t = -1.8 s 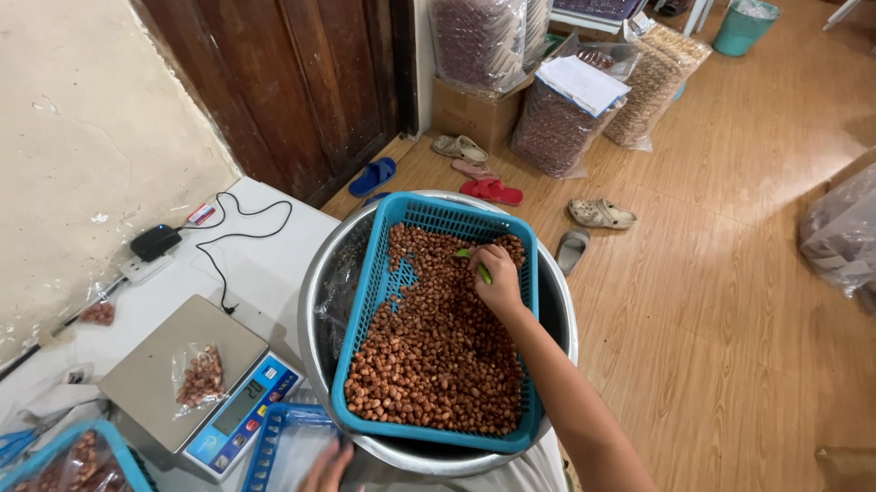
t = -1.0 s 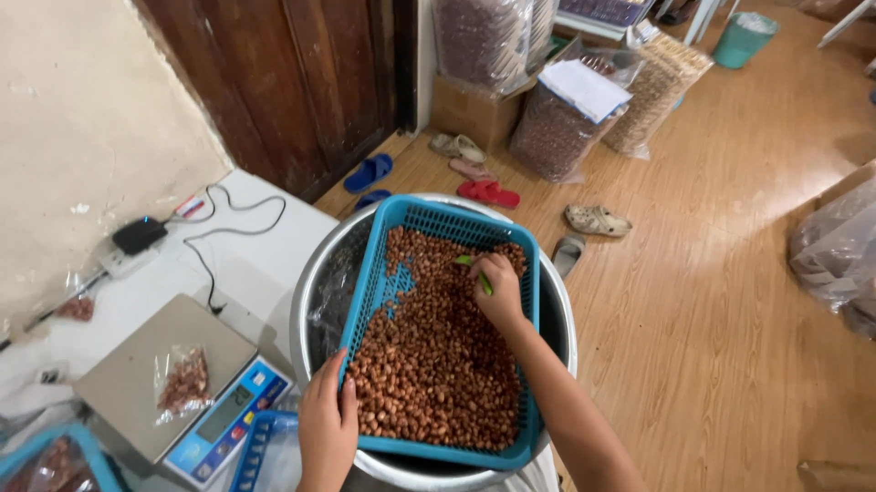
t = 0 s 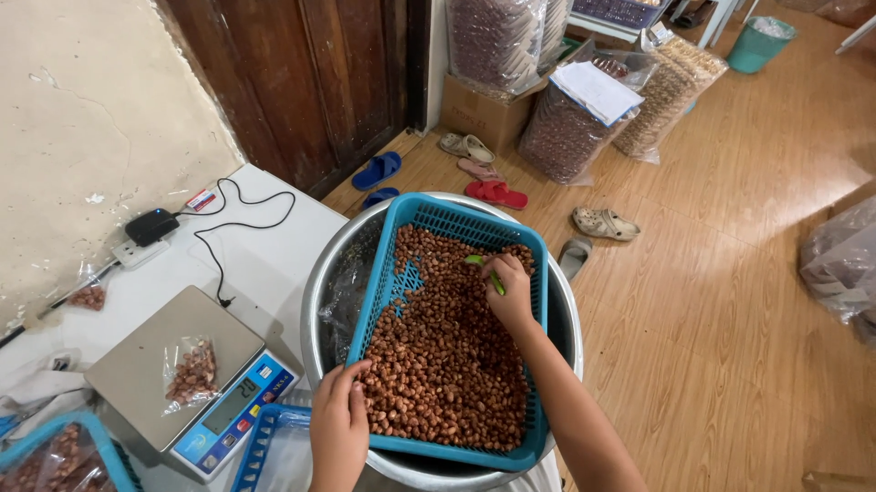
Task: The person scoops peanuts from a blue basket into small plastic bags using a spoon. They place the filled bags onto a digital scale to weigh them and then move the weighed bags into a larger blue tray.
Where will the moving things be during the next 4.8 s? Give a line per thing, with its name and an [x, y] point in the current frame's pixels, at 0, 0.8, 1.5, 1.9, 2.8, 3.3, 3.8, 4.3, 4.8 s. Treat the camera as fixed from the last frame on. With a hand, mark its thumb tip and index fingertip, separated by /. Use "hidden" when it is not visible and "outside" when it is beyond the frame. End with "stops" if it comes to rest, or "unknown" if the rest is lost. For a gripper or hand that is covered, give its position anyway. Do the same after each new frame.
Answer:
plastic spoon: [487, 269] [473, 272] [430, 243] [394, 357] [429, 341] [424, 347] [419, 324] [436, 356] [437, 345]
blue basket of loose peanuts: [450, 332] [447, 346] [433, 346] [425, 328] stops
small clear peanut bag: [192, 372] [192, 372] [192, 372] [192, 372] [192, 372] [192, 372] [192, 372] [192, 372] [128, 365]
small clear peanut bag: hidden hidden hidden hidden hidden [312, 405] [411, 359] [267, 358] [192, 379]
left hand: [356, 385]/[369, 362] [350, 441]/[373, 437] [336, 461]/[330, 434] outside [313, 481]/[316, 453] [319, 397]/[301, 388] [411, 361]/[402, 333] [248, 344]/[245, 339] [128, 361]/[105, 346]
right hand: [492, 280]/[484, 277] [479, 279]/[472, 284] [438, 251]/[426, 248] [406, 355]/[396, 360] [424, 345]/[425, 324] [423, 337]/[432, 322] [420, 311]/[421, 306] [431, 337]/[441, 336] [439, 336]/[441, 327]

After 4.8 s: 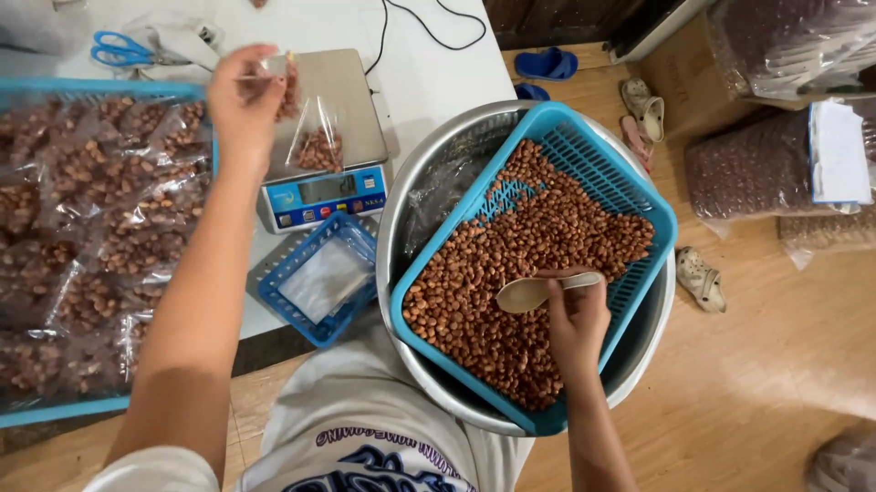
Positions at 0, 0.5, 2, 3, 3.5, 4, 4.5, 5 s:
plastic spoon: [545, 288] [530, 263] [554, 307] [543, 209] [521, 288] [578, 283] [619, 298] [516, 290]
small clear peanut bag: [281, 89] [447, 290] hidden hidden hidden hidden hidden hidden
small clear peanut bag: hidden hidden hidden hidden [346, 264] [495, 288] [461, 231] [320, 133]
left hand: [279, 84]/[273, 53] [446, 253]/[452, 255] [311, 118]/[305, 98] [273, 232]/[255, 203] [344, 246]/[347, 244] [506, 313]/[511, 266] [474, 215]/[475, 207] [307, 93]/[281, 63]
right hand: [553, 282]/[561, 277] [543, 256]/[553, 260] [566, 302]/[581, 300] [553, 213]/[550, 201] [525, 285]/[539, 279] [577, 268]/[591, 269] [634, 285]/[648, 283] [512, 289]/[521, 284]

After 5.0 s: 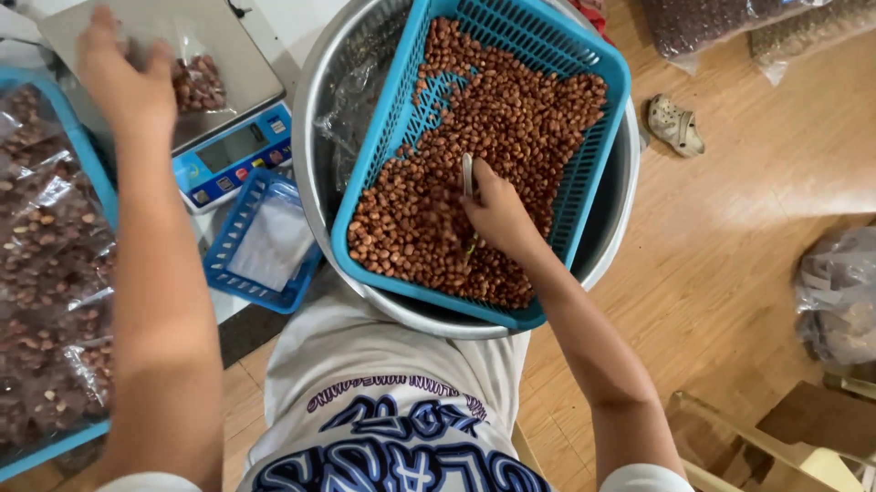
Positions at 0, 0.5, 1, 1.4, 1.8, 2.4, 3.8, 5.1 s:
plastic spoon: [468, 198] [485, 190] [543, 152] [525, 161] [535, 159] [538, 191] [469, 198] [528, 189]
small clear peanut bag: [197, 79] [197, 79] [197, 79] [197, 79] [197, 79] [76, 41] hidden hidden
small clear peanut bag: hidden [286, 224] [429, 206] [458, 213] [357, 172] [205, 97] [205, 97] hidden
small clear peanut bag: hidden hidden hidden hidden hidden hidden [272, 201] [207, 99]
left hand: [156, 37]/[102, 5] [305, 257]/[304, 242] [441, 226]/[435, 186] [470, 216]/[467, 180] [379, 175]/[360, 163] [60, 22]/[25, 27] [251, 186]/[254, 180] [180, 73]/[179, 71]
right hand: [465, 199]/[471, 191] [493, 180]/[501, 173] [561, 139]/[583, 135] [542, 144]/[558, 141] [552, 143]/[565, 136] [548, 178]/[569, 173] [471, 193]/[479, 186] [538, 178]/[555, 180]

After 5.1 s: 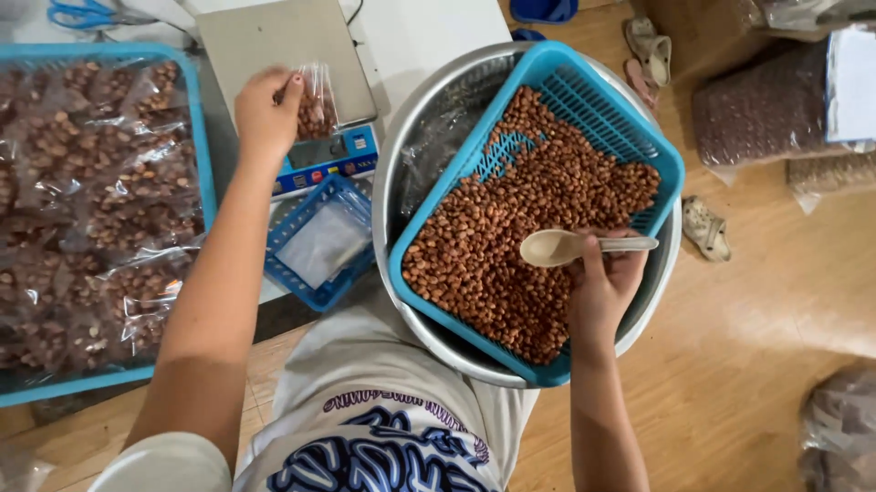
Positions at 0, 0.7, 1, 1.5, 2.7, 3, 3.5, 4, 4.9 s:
plastic spoon: [580, 246] [539, 220] [519, 233] [518, 249] [559, 269] [556, 277] [508, 251] [517, 232] [540, 232]
small clear peanut bag: hidden [445, 245] [469, 298] [475, 312] [310, 94] stops
small clear peanut bag: [312, 102] [308, 94] [308, 94] [308, 94] [132, 99] hidden hidden hidden hidden
small clear peanut bag: hidden hidden hidden hidden hidden hidden [338, 222] [360, 200] [416, 155]
left hand: [299, 77]/[297, 74] [429, 199]/[455, 194] [469, 292]/[476, 283] [478, 294]/[465, 295] [85, 110]/[86, 91] [158, 224]/[148, 204] [346, 257]/[360, 241] [375, 198]/[367, 182] [415, 129]/[418, 126]
right hand: [592, 238]/[607, 244] [558, 208]/[571, 211] [533, 223]/[549, 226] [532, 238]/[547, 239] [569, 259]/[583, 257] [569, 267]/[586, 264] [507, 252]/[517, 237] [529, 225]/[541, 224] [550, 230]/[557, 226]

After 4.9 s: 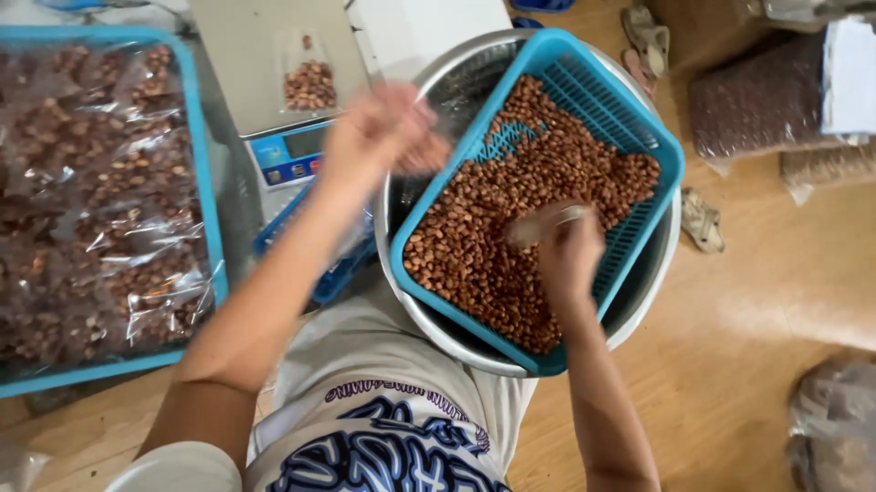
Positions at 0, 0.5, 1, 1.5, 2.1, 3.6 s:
plastic spoon: [543, 223] [541, 247] [548, 253] [509, 226] [517, 219] [538, 248]
small clear peanut bag: [309, 79] [249, 35] hidden hidden hidden hidden
small clear peanut bag: [419, 144] [313, 94] [313, 94] [313, 94] [313, 94] [194, 23]
small clear peanut bag: hidden hidden hidden [337, 213] [387, 197] [308, 89]
left hand: [419, 117]/[422, 114] outside/[230, 2] [136, 164]/[134, 167] [347, 253]/[356, 227] [392, 202]/[389, 178] [189, 5]/[177, 5]
right hand: [553, 220]/[560, 216] [547, 238]/[558, 232] [553, 238]/[576, 239] [507, 222]/[517, 203] [528, 212]/[540, 209] [543, 239]/[555, 231]

